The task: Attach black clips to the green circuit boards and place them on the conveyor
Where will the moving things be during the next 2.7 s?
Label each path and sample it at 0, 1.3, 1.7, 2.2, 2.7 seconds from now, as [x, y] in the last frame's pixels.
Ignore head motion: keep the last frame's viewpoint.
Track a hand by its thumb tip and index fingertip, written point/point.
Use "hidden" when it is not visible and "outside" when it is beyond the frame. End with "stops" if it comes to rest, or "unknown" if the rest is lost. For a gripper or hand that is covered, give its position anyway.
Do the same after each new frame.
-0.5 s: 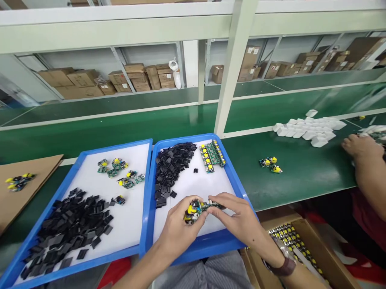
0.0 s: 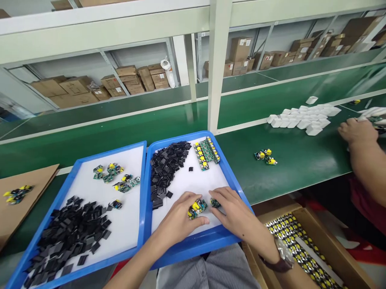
green circuit board strip with yellow parts: [201, 156] [201, 156] [201, 156] [200, 152] [183, 216]
left hand: [208, 220]/[203, 195] [199, 215]/[195, 201] [193, 213]/[198, 190] [191, 199]/[191, 182] [195, 201]/[204, 203]
right hand: [213, 208]/[208, 195] [199, 227]/[199, 197] [209, 195]/[208, 176] [203, 162]/[205, 157] [214, 201]/[200, 188]

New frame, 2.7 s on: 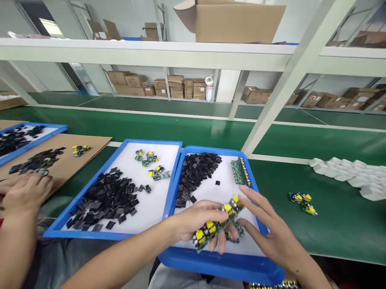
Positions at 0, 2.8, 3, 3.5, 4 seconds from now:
green circuit board pieces with yellow parts: [235, 232] [235, 232] [235, 232] [235, 232] [244, 200]
green circuit board strip with yellow parts: [217, 222] hidden hidden [231, 200] [241, 205]

